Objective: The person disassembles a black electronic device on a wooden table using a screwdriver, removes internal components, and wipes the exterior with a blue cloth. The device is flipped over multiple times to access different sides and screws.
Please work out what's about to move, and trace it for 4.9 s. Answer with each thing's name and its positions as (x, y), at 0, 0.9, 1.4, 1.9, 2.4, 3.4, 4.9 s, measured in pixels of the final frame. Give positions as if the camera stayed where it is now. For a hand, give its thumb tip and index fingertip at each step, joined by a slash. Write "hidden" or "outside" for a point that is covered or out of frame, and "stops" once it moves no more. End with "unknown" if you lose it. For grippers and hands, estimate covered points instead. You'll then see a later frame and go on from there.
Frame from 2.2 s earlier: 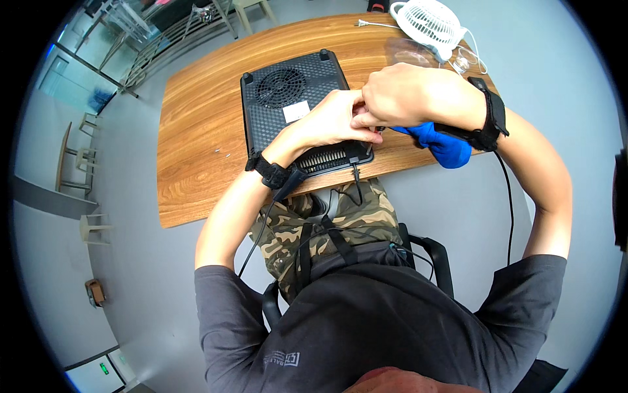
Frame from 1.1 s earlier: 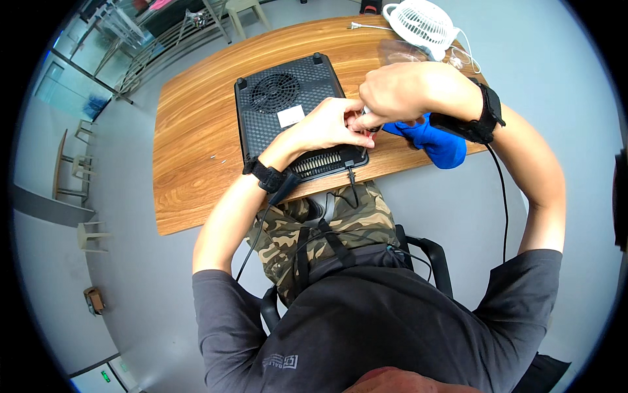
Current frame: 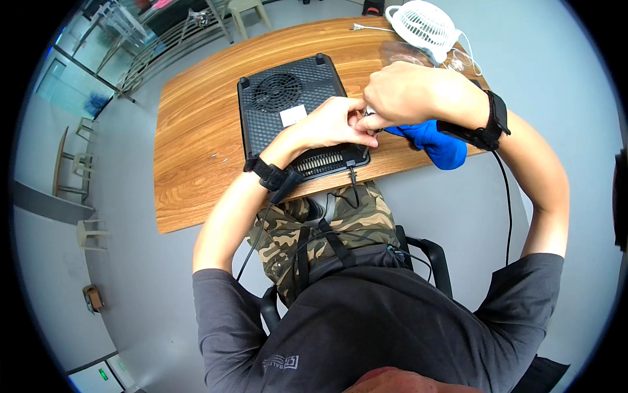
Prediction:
red and white screwdriver: (369, 118) (372, 122) (374, 121) (367, 118) (372, 120) (277, 79) (232, 69)
left hand: (371, 143)/(370, 128) (373, 145)/(365, 131) (372, 140)/(374, 135) (375, 142)/(364, 132) (374, 144)/(372, 127) (284, 98)/(266, 87) (219, 154)/(216, 151)
right hand: (366, 125)/(390, 110) (368, 135)/(371, 113) (373, 131)/(383, 111) (368, 125)/(370, 108) (371, 126)/(372, 109) (359, 77)/(369, 59) (227, 67)/(251, 51)

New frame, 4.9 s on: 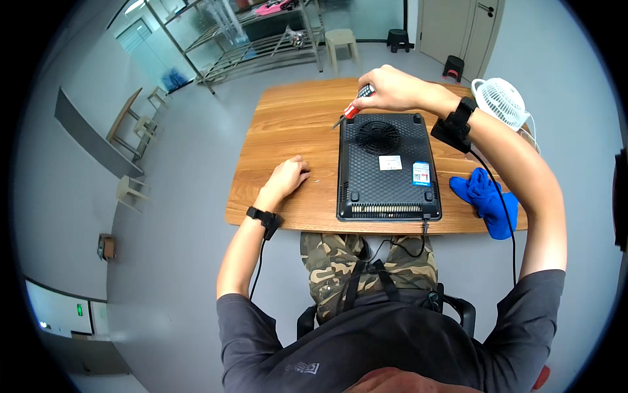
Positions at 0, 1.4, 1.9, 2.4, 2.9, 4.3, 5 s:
red and white screwdriver: (354, 108) (366, 84) (370, 87) (373, 89) (375, 90) (342, 78) (339, 84)
left hand: (307, 174)/(305, 171) (343, 114)/(342, 111) (345, 116)/(344, 112) (347, 116)/(346, 113) (350, 118)/(349, 114) (344, 111)/(338, 110) (350, 113)/(341, 114)
right hand: (354, 105)/(371, 97) (368, 82)/(379, 76) (371, 83)/(383, 76) (373, 85)/(385, 80) (376, 86)/(387, 79) (342, 81)/(347, 67) (337, 89)/(344, 74)

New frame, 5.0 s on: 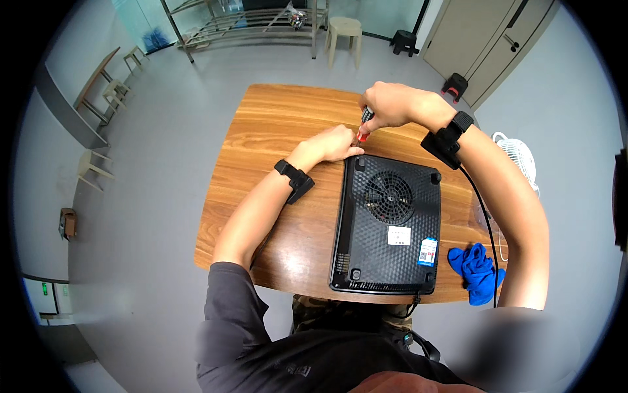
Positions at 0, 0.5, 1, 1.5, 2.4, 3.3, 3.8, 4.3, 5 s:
left hand: (362, 153)/(349, 148) (364, 151)/(352, 148) (367, 140)/(362, 129) (366, 139)/(358, 133) (365, 139)/(359, 127) (365, 136)/(357, 124) (365, 137)/(359, 122) (367, 140)/(363, 127) (360, 133)/(352, 121)
right hand: (364, 137)/(373, 114) (362, 136)/(372, 116) (351, 127)/(373, 123) (350, 116)/(367, 115) (356, 124)/(365, 110) (349, 120)/(365, 116) (352, 120)/(364, 115) (355, 122)/(371, 121) (348, 122)/(361, 113)

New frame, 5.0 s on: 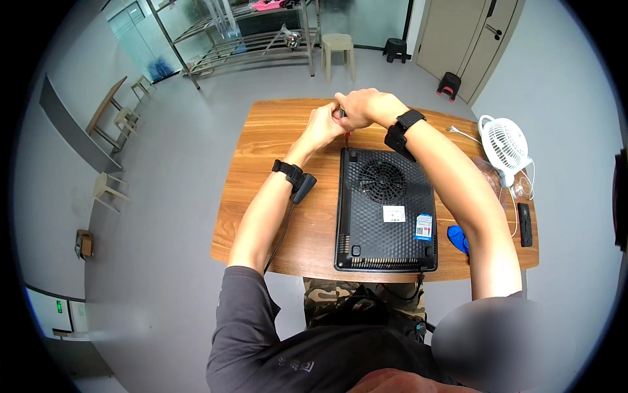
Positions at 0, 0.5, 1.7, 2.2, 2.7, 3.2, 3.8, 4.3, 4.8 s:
red and white screwdriver: (344, 121) (351, 120) (348, 120) (345, 120) (346, 113) (361, 151) (395, 158) (457, 148) (471, 136)
left hand: (351, 128)/(343, 119) (356, 128)/(351, 119) (352, 130)/(346, 120) (354, 130)/(349, 121) (350, 124)/(345, 111) (307, 216)/(304, 208) (306, 213)/(310, 210) (391, 153)/(387, 155) (427, 138)/(429, 141)
right hand: (337, 119)/(349, 111) (347, 119)/(358, 113) (346, 122)/(350, 110) (343, 121)/(353, 118) (337, 107)/(353, 103) (353, 137)/(372, 131) (389, 145)/(403, 138) (458, 137)/(465, 135) (473, 125)/(479, 127)

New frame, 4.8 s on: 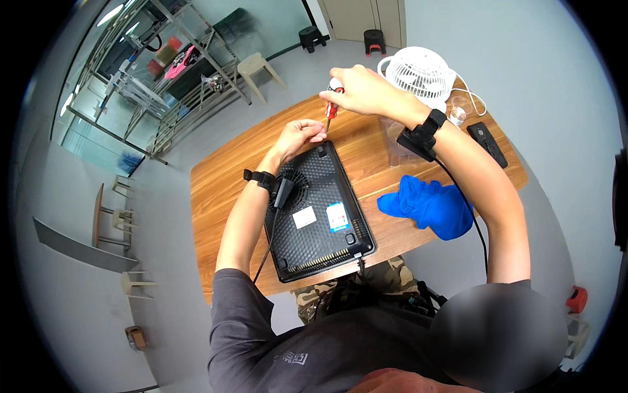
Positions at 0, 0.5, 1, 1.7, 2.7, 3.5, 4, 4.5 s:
red and white screwdriver: (333, 105) (328, 101) (332, 93) (335, 88) (320, 115) (319, 119) (317, 115) (318, 126)
left hand: (318, 126)/(323, 126) (317, 125)/(322, 125) (313, 121)/(319, 120) (310, 120)/(317, 120) (315, 116)/(327, 129) (315, 123)/(321, 122) (322, 120)/(316, 113) (321, 118)/(307, 110)
right hand: (323, 95)/(341, 88) (320, 93)/(337, 86) (325, 77)/(347, 79) (332, 70)/(349, 80) (307, 106)/(324, 97) (305, 114)/(321, 105) (305, 113)/(316, 100) (303, 115)/(311, 109)

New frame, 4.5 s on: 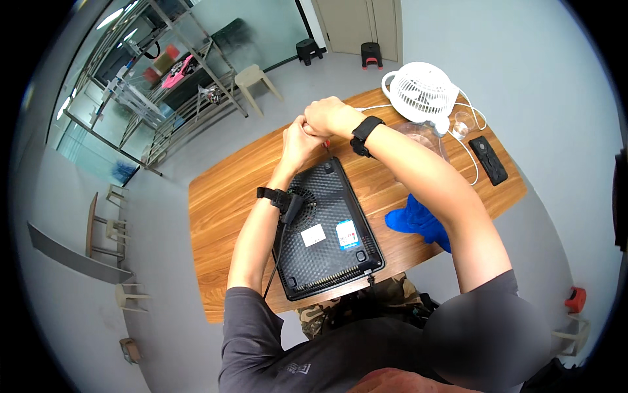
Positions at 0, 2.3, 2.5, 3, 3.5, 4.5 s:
left hand: (329, 135)/(314, 126) (330, 137)/(315, 121) (330, 137)/(323, 125) (332, 138)/(319, 125) (335, 137)/(328, 130) (329, 139)/(324, 132)

